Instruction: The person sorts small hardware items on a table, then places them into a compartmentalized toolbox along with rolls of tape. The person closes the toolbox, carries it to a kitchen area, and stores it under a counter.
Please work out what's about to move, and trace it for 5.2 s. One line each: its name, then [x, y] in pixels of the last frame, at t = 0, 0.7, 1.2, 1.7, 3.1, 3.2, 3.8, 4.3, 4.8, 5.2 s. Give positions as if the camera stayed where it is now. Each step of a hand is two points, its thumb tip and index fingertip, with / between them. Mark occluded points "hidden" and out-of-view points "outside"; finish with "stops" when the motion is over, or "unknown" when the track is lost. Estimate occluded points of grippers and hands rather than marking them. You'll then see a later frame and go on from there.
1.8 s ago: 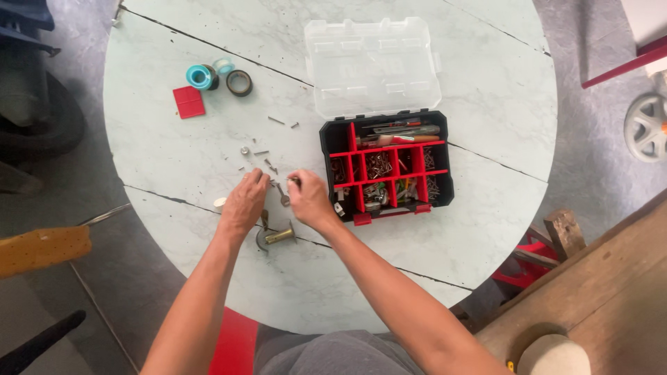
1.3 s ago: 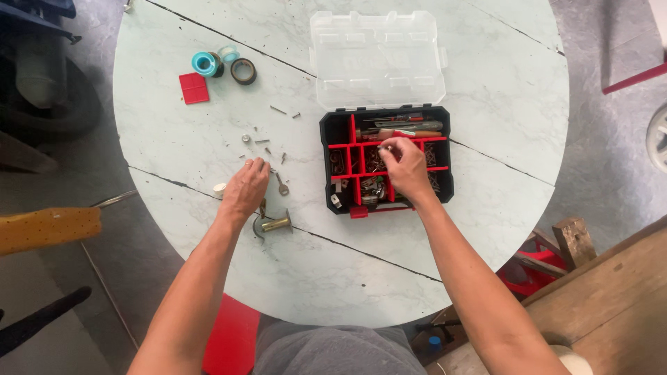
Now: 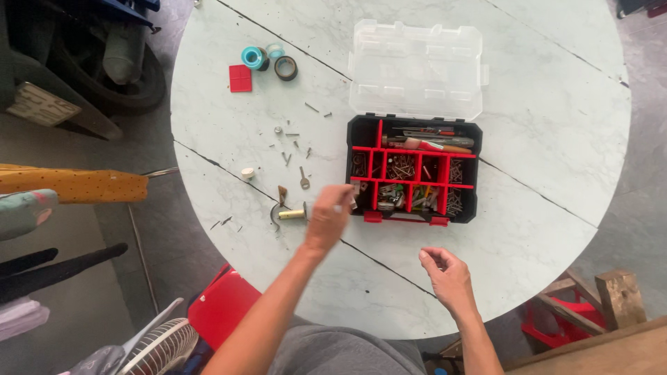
small metal key: [303, 179] [303, 179] [304, 179] [308, 169] [372, 154] [402, 161] hidden hidden hidden hidden
left hand: [349, 196]/[349, 188] [303, 181]/[292, 177] [304, 184]/[296, 184] [306, 180]/[309, 178] [375, 170]/[371, 168] [400, 171]/[399, 172] [268, 157]/[266, 155] [262, 145]/[260, 145] [284, 166]/[285, 158] [281, 159]/[277, 148]
right hand: [421, 254]/[422, 253] [382, 245]/[392, 249] [382, 243]/[391, 249] [384, 242]/[393, 248] [386, 241]/[393, 248] [387, 242]/[394, 249] [369, 244]/[375, 246] [291, 148]/[302, 147] [309, 165]/[308, 159] [316, 168]/[321, 165]

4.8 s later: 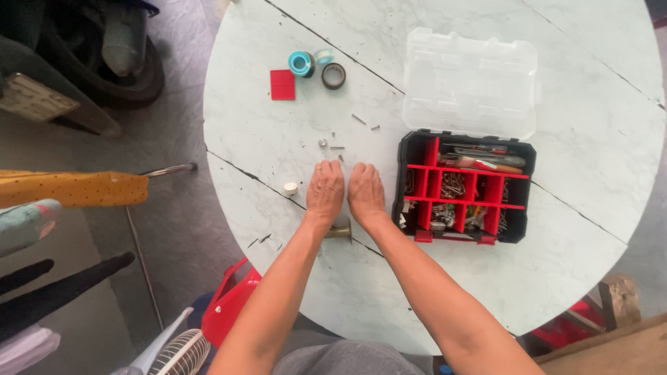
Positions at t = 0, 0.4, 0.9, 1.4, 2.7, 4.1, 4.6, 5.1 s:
round steel nut: [323, 143] [323, 143] [323, 143] [323, 143] [323, 131] [285, 171] [291, 211] [359, 194]
steel bolt: [338, 147] [338, 147] [338, 147] [338, 147] [338, 147] [330, 140] [343, 175] hidden
left hand: [333, 179]/[336, 171] [330, 171]/[327, 161] [377, 178]/[364, 160] [464, 195]/[466, 195] [331, 133]/[325, 131] [304, 165]/[300, 169] [316, 200]/[316, 204] [438, 180]/[433, 178]
right hand: [359, 179]/[359, 172] [379, 188]/[382, 184] [476, 194]/[478, 193] [490, 184]/[489, 183] [353, 120]/[359, 119] [333, 155]/[339, 136] [351, 182]/[354, 181] [472, 181]/[470, 178]

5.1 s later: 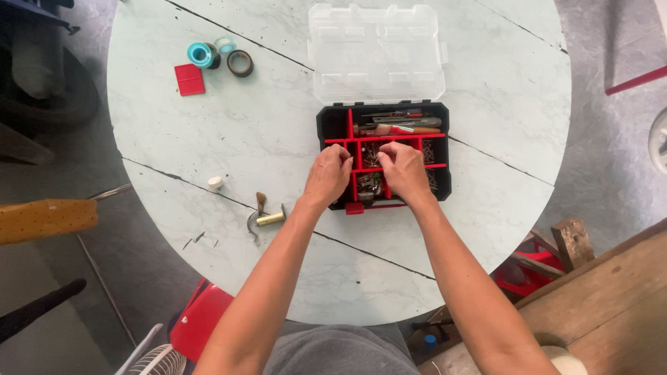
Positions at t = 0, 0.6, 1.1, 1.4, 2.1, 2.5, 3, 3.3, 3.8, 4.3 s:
white round knob: [215, 183] [215, 183] [215, 183] [217, 182] [356, 158] [373, 145] [367, 152] [367, 152] [367, 152] [383, 140]
round steel nut: [279, 185] [359, 152] hidden hidden hidden hidden hidden hidden hidden hidden
left hand: [350, 158]/[345, 157] [362, 160]/[361, 139] [200, 205]/[194, 196] [221, 190]/[211, 180] [359, 167]/[355, 158] [378, 150]/[374, 134] [282, 188]/[275, 182] [269, 241]/[258, 234] [275, 232]/[260, 216] [274, 234]/[261, 222]
right hand: [380, 152]/[381, 150] [440, 232]/[441, 231] [409, 248]/[419, 248] [407, 247]/[420, 250] [399, 238]/[409, 242] [401, 238]/[411, 242] [402, 238]/[411, 243] [399, 240]/[409, 244] [365, 156]/[366, 150] [391, 137]/[393, 139]

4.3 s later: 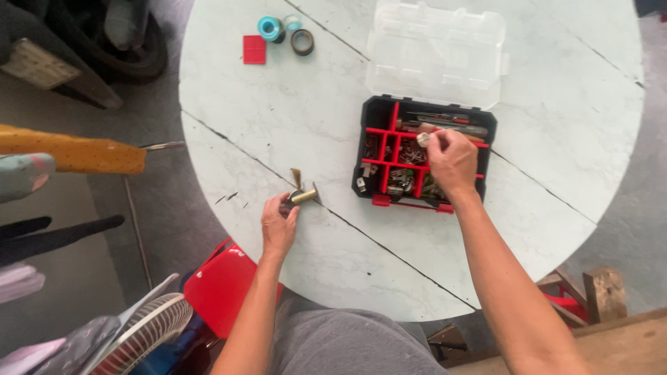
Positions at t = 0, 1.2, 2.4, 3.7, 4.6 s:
teal tape spool: [269, 28] [269, 28] [272, 110] [290, 155] [282, 173]
thin black tape roll: [302, 42] [302, 42] [310, 99] [304, 143] [304, 143]
thick black tape roll: [278, 34] [278, 34] [279, 103] [303, 138] [305, 136]
small pale blue tape roll: [293, 24] [293, 24] [317, 101] [356, 194] [289, 168]
white round knob: [424, 139] [440, 158] stops
brass door handle: [302, 197] [320, 201] stops
left hand: [298, 207]/[289, 192] [257, 67]/[242, 60] [275, 102]/[269, 89] [302, 159]/[290, 139] [286, 170]/[281, 159]
right hand: [433, 136]/[435, 139] [348, 181]/[352, 183] [303, 104]/[308, 94] [346, 200]/[360, 184] [299, 153]/[306, 123]

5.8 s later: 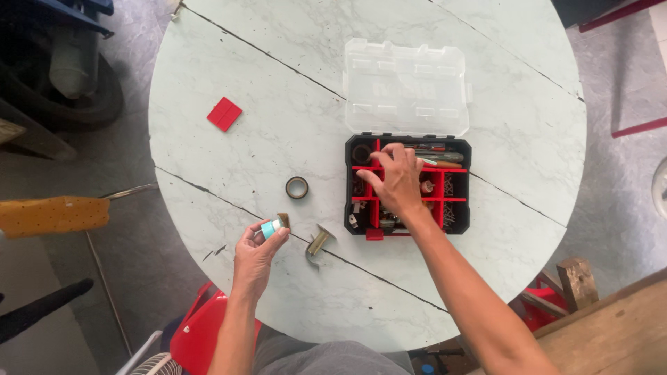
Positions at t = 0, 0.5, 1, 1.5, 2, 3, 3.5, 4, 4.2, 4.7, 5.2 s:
teal tape spool: [268, 229] [262, 233] [272, 232] [364, 160] [340, 147] [401, 147] [407, 150] stops
thin black tape roll: [297, 187] [303, 185] [368, 151] hidden hidden hidden hidden hidden hidden hidden hidden
small pale blue tape roll: [277, 225] [270, 228] [280, 228] [374, 157] [368, 149] [368, 149] [368, 149] [368, 149] [368, 149] [366, 147] [362, 143]
left hand: [282, 231]/[272, 219] [277, 234]/[267, 222] [285, 235]/[274, 222] [375, 165]/[364, 147] [359, 158]/[344, 131] [398, 156]/[393, 146] [412, 157]/[398, 147] [294, 241]/[283, 236] [303, 241]/[292, 234] [371, 156]/[360, 143] [362, 154]/[355, 137]
right hand: [358, 177]/[371, 161] [302, 197]/[309, 175] [356, 167]/[376, 139] [408, 241]/[423, 227] [434, 257]/[446, 246] [447, 266]/[457, 256] [454, 271]/[462, 262] [463, 255]/[466, 249] [463, 248]/[468, 242] [461, 267]/[466, 262] [461, 271]/[466, 266]

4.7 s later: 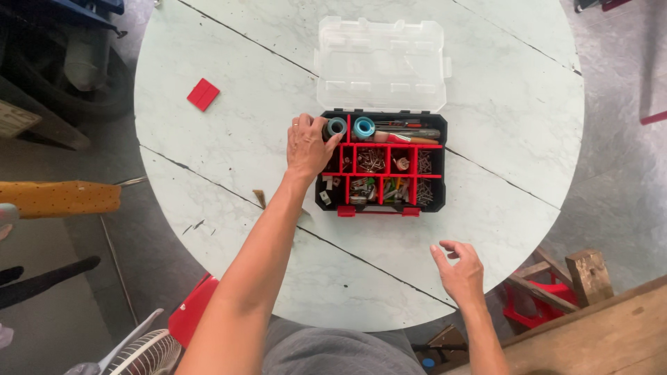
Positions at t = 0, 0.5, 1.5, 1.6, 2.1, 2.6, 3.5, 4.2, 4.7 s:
teal tape spool: [364, 127] [364, 127] [368, 124] [368, 124] [352, 156] [351, 159] [336, 161] [336, 161] [351, 112]
left hand: [338, 135]/[327, 123] [331, 133]/[323, 117] [357, 131]/[362, 126] [357, 127]/[361, 126] [348, 157]/[344, 157] [350, 156]/[345, 160] [332, 157]/[328, 162] [335, 155]/[330, 159] [346, 108]/[344, 113]
right hand: [434, 248]/[442, 245] [434, 253]/[442, 249] [432, 254]/[439, 251] [433, 256]/[440, 252] [431, 257]/[437, 255] [432, 259]/[438, 255] [427, 260]/[434, 256] [425, 259]/[433, 255] [423, 253]/[429, 250]

